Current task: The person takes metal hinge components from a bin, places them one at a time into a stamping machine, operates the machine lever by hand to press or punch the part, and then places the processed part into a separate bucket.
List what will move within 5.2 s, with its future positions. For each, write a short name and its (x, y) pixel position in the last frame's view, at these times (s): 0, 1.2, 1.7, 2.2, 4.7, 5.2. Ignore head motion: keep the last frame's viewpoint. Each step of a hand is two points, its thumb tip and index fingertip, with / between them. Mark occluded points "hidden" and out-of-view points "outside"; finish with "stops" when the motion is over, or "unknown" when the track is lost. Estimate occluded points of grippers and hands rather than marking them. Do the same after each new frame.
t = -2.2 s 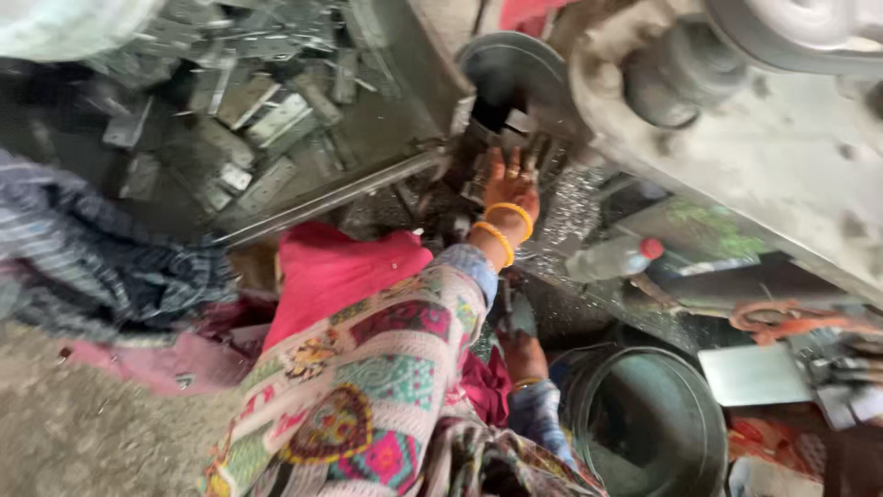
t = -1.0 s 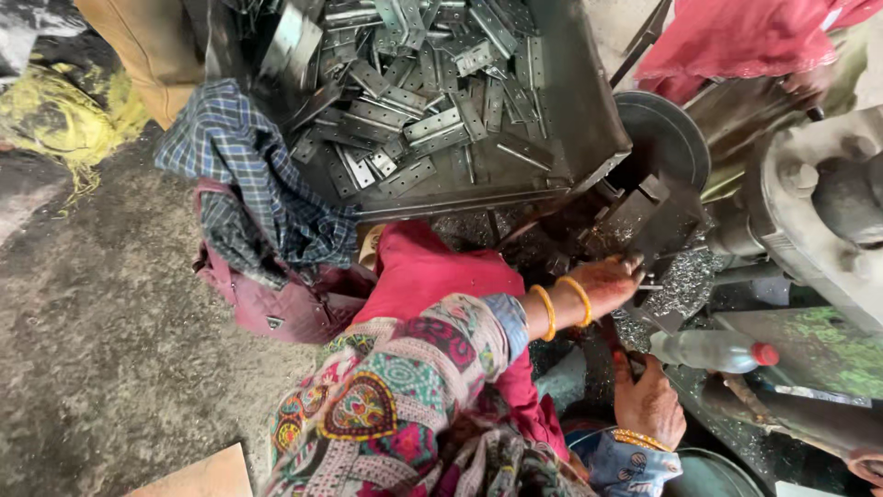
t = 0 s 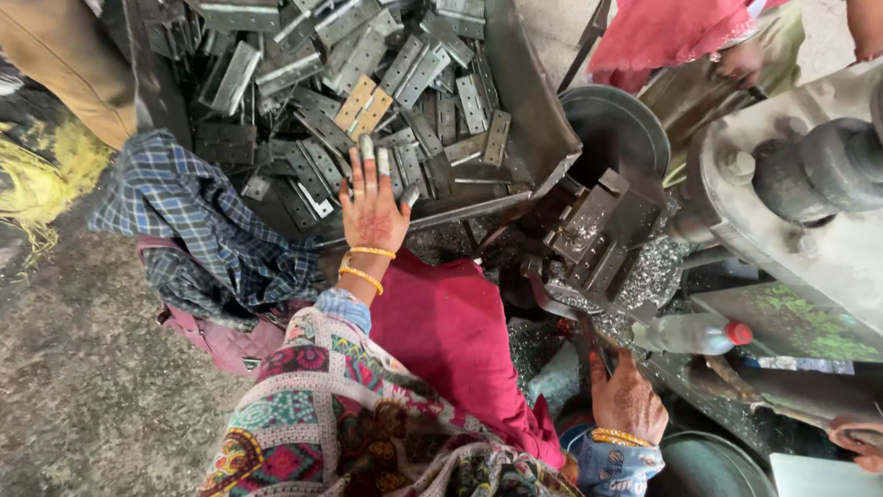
bent metal machine lever: (586, 331) (559, 339) (547, 347) stops
steel hinge: (603, 265) (605, 252) (612, 233) (625, 218) hidden hidden
steel hinge: hidden hidden hidden hidden (603, 246) (618, 232)
left hand: (407, 201)/(376, 162) (582, 271)/(586, 251) (592, 250)/(593, 229) (597, 246)/(601, 227) (561, 233)/(574, 217) (567, 235)/(578, 211)
right hand: (596, 358)/(620, 352) (549, 375)/(553, 382) (538, 374)/(538, 384) (541, 378)/(549, 395) (533, 374)/(542, 388) (529, 374)/(539, 383)

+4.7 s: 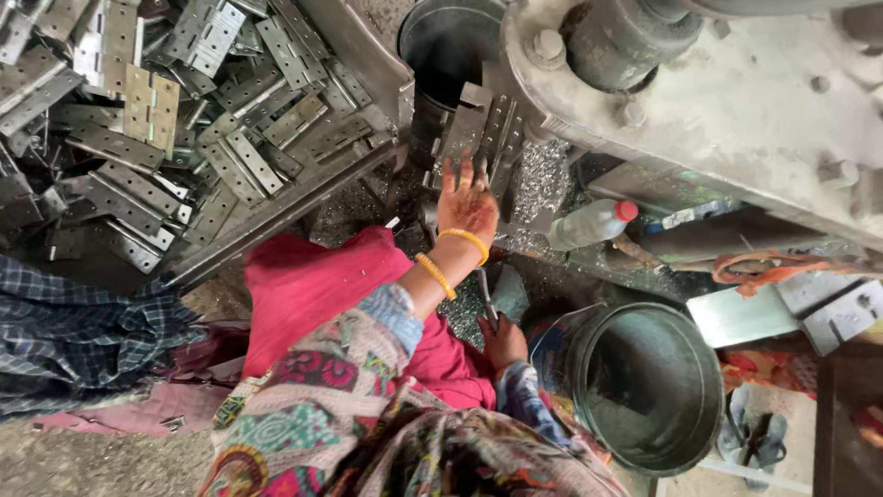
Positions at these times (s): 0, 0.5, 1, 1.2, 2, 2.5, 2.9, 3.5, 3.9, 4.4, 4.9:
bent metal machine lever: (484, 287) (491, 288) (492, 287) (489, 288) (492, 287) (503, 287) (488, 292) (490, 288) (488, 289) (499, 295) (492, 277)
steel hinge: (494, 177) (501, 158) (504, 155) (508, 137) (475, 191) (504, 187) (495, 179) (497, 161) (501, 147) (511, 141) (511, 141)
left hand: (454, 178)/(459, 157) (458, 178)/(460, 149) (482, 187)/(489, 164) (462, 150)/(450, 124) (471, 243)/(468, 206) (494, 200)/(491, 188) (488, 208)/(485, 187) (488, 199)/(488, 184) (481, 189)/(486, 164) (471, 182)/(471, 161) (309, 131)/(308, 122)
right hand: (483, 319)/(497, 328) (482, 319)/(496, 323) (487, 324)/(495, 327) (490, 318)/(502, 325) (490, 322)/(517, 315) (499, 317)/(523, 300) (485, 322)/(499, 326) (488, 319)/(497, 328) (485, 321)/(492, 336) (498, 331)/(518, 328) (502, 303)/(527, 293)

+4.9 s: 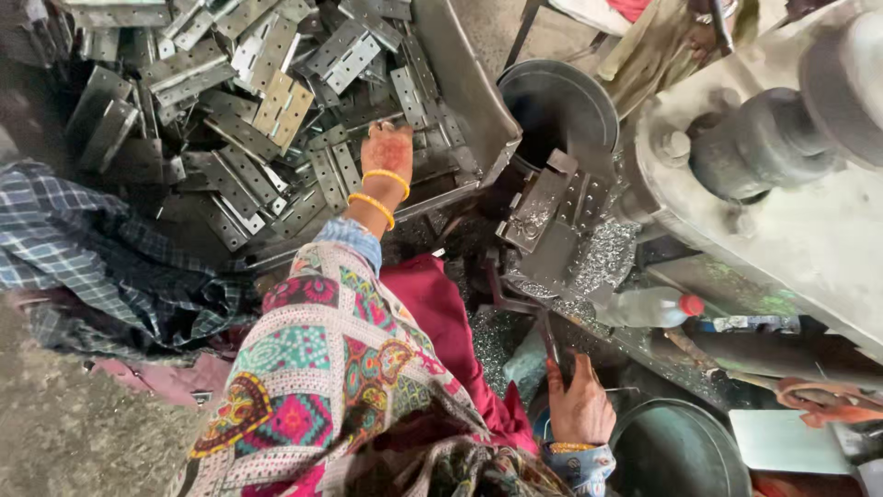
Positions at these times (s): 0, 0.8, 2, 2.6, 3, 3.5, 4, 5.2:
bent metal machine lever: (545, 331) (576, 339) (540, 335) (535, 336) (532, 342) (548, 348) (545, 346) (539, 333)
steel hinge: (390, 127) (573, 254) (578, 224) (591, 200) (593, 201) (560, 295) (560, 288) (565, 237)
left hand: (398, 148)/(398, 140) (573, 297)/(590, 282) (555, 237)/(563, 215) (564, 228)/(570, 205) (561, 207)/(563, 182) (554, 306)/(562, 293) (546, 270)/(547, 255) (557, 259)/(557, 244)
right hand: (551, 361)/(576, 356) (576, 353)/(610, 332) (535, 369)/(545, 376) (524, 364)/(536, 370) (521, 369)/(532, 376) (543, 373)/(559, 374) (540, 373)/(556, 375) (531, 362)/(545, 368)

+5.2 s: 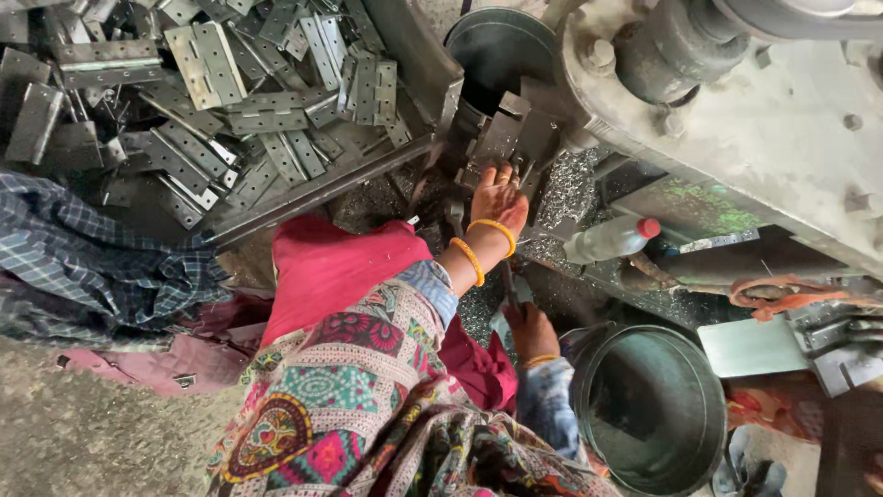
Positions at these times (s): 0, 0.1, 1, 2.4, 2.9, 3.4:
steel hinge: (516, 179) (513, 169) (511, 206) (525, 160) (537, 152) (537, 152)
left hand: (512, 202)/(511, 189) (510, 197)/(509, 180) (313, 180)/(269, 144) (505, 188)/(511, 166) (481, 182)/(486, 156) (372, 121)/(364, 91)
right hand: (502, 310)/(517, 314) (496, 314)/(510, 314) (513, 310)/(541, 300) (501, 322)/(510, 326) (518, 325)/(533, 326) (537, 303)/(549, 305)

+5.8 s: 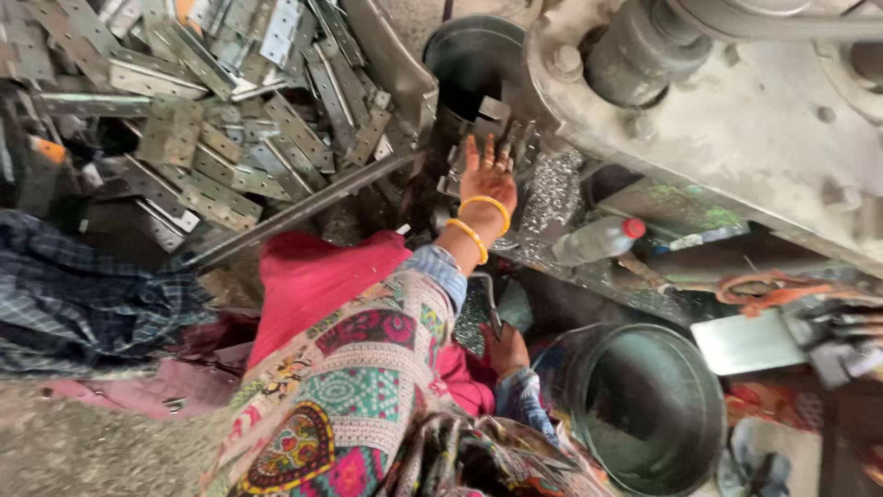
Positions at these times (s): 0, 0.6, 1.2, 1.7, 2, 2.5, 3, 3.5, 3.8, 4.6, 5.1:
bent metal machine lever: (490, 295) (501, 299) (486, 296) (491, 296) (491, 294) (493, 298) (500, 284) (504, 279) (500, 293) (484, 298) (480, 299)
steel hinge: (515, 144) (524, 181) (502, 184) (506, 176) (508, 160) (514, 151) (511, 155) (511, 155) (511, 155) hidden hidden
steel hinge: hidden hidden hidden hidden hidden hidden (340, 93) (378, 125) (474, 195) (498, 173) (494, 163)
left hand: (497, 181)/(507, 158) (544, 199)/(551, 180) (486, 215)/(479, 203) (486, 206)/(493, 183) (485, 202)/(491, 185) (477, 175)/(485, 146) (330, 102)/(321, 91) (358, 135)/(349, 119) (476, 212)/(478, 184) (484, 209)/(486, 186) (488, 197)/(492, 173)
right hand: (484, 326)/(494, 333) (495, 317)/(513, 320) (482, 324)/(497, 332) (484, 321)/(494, 325) (486, 324)/(497, 331) (482, 326)/(494, 329) (513, 303)/(533, 295) (510, 296)/(529, 284) (500, 314)/(524, 296) (482, 326)/(491, 336) (475, 325)/(489, 331)

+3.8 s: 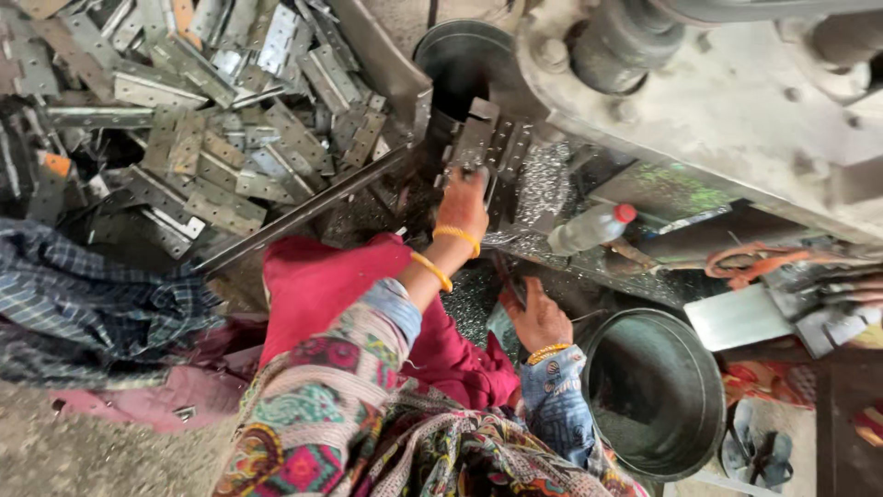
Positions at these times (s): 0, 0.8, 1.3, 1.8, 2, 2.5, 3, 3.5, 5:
bent metal machine lever: (505, 276) (489, 286) (485, 286) (488, 296) (500, 284) (499, 273) (499, 284) stops
steel hinge: (476, 184) (499, 162) (495, 152) (499, 162) (485, 184) (488, 166) (502, 183) (506, 167) (510, 148)
left hand: (479, 199)/(481, 172) (487, 196)/(488, 174) (491, 184)/(493, 161) (471, 172)/(476, 146) (481, 227)/(477, 185) (488, 190)/(482, 186) (489, 200)/(489, 178) (488, 190)/(488, 168) (342, 144)/(327, 133)
right hand: (505, 297)/(528, 279) (488, 313)/(497, 323) (481, 312)/(494, 318) (481, 322)/(495, 328) (510, 301)/(533, 292) (512, 285)/(534, 278) (503, 307)/(517, 303) (490, 318)/(502, 322) (500, 318)/(515, 319)

